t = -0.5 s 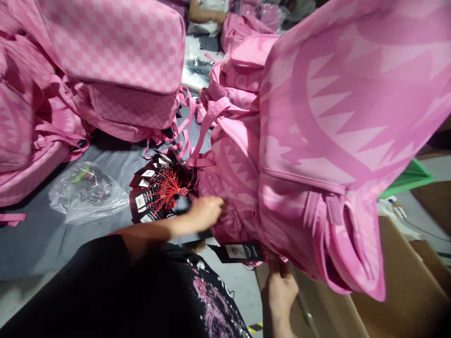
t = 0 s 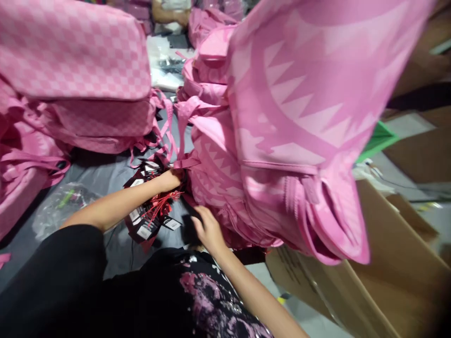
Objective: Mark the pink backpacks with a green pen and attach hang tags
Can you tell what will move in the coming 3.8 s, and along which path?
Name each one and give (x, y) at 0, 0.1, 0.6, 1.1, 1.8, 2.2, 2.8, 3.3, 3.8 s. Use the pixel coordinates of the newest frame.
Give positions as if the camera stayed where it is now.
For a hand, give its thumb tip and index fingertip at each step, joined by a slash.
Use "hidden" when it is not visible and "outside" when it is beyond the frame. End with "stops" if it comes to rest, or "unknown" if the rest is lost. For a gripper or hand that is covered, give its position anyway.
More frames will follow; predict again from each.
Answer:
black hang tag with barcode label: hidden hidden hidden hidden hidden (259, 266) (272, 285) (269, 283) (263, 271)
left hand: (176, 183)/(176, 186) (175, 184)/(175, 188) (160, 167)/(158, 171) (245, 238)/(243, 232) (264, 242)/(267, 240) (264, 264)/(277, 251) (282, 270)/(300, 268) (299, 284)/(295, 279) (279, 258)/(277, 262)
right hand: (191, 217)/(190, 211) (174, 201)/(177, 198) (176, 203)/(177, 199) (294, 261)/(296, 251) (299, 262)/(287, 256) (302, 274)/(293, 272) (312, 283)/(300, 276) (307, 266)/(299, 269) (300, 263)/(295, 269)

